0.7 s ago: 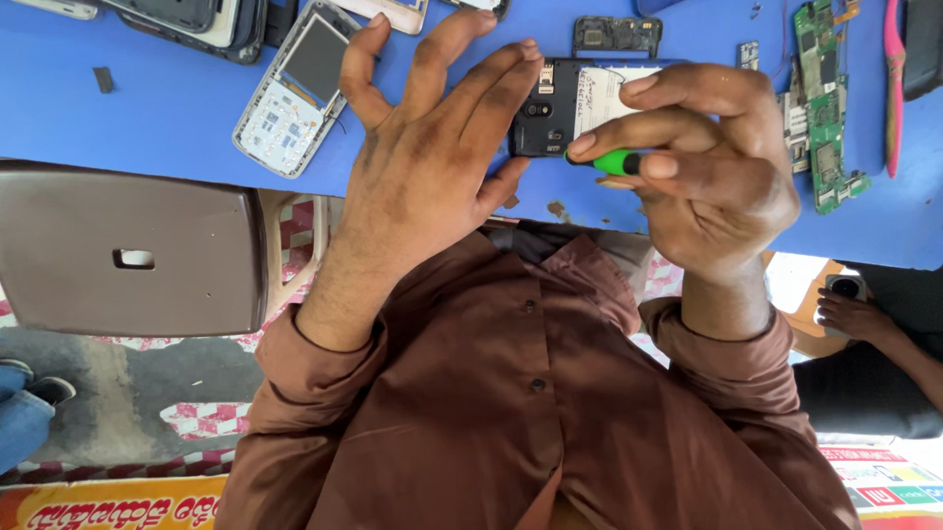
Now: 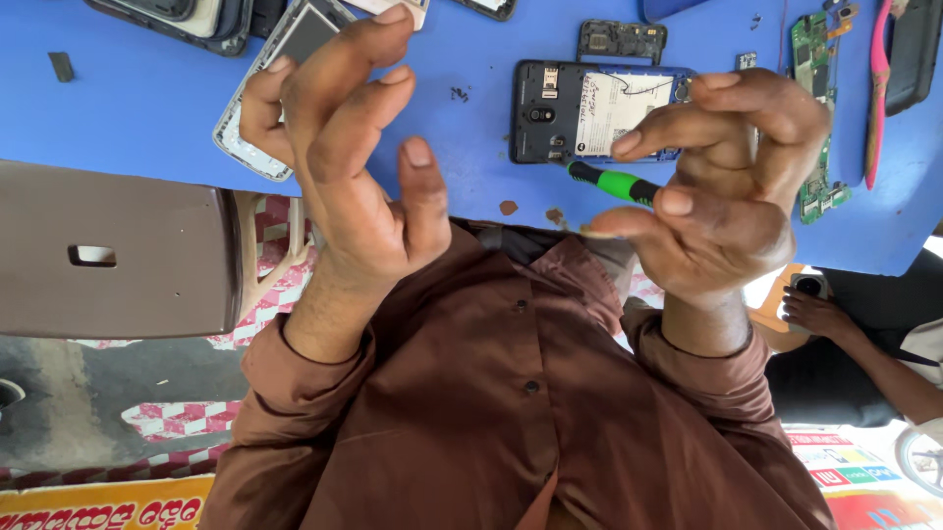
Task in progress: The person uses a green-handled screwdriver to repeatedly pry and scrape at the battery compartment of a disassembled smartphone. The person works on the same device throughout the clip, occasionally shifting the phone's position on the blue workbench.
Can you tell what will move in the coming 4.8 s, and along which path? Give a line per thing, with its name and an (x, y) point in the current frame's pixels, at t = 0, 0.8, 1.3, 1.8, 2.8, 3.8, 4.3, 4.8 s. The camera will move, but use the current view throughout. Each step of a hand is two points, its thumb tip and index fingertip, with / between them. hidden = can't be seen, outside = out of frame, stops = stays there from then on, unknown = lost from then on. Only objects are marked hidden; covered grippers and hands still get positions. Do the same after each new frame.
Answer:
green and black screwdriver: (616, 183) (620, 170) (648, 177) (660, 171) (751, 153) (741, 127) (750, 130) (734, 112)
left hand: (426, 129)/(401, 71) (398, 113)/(396, 93) (426, 120)/(427, 97) (450, 128)/(451, 111) (526, 160)/(530, 133) (527, 146)/(535, 141) (460, 93)/(455, 81) (452, 81)/(455, 58)
right hand: (595, 219)/(669, 195) (606, 192)/(675, 166) (645, 200)/(691, 169) (677, 224)/(731, 191) (782, 168)/(829, 140) (783, 143)/(830, 113) (789, 136)/(790, 119) (780, 114)/(735, 125)

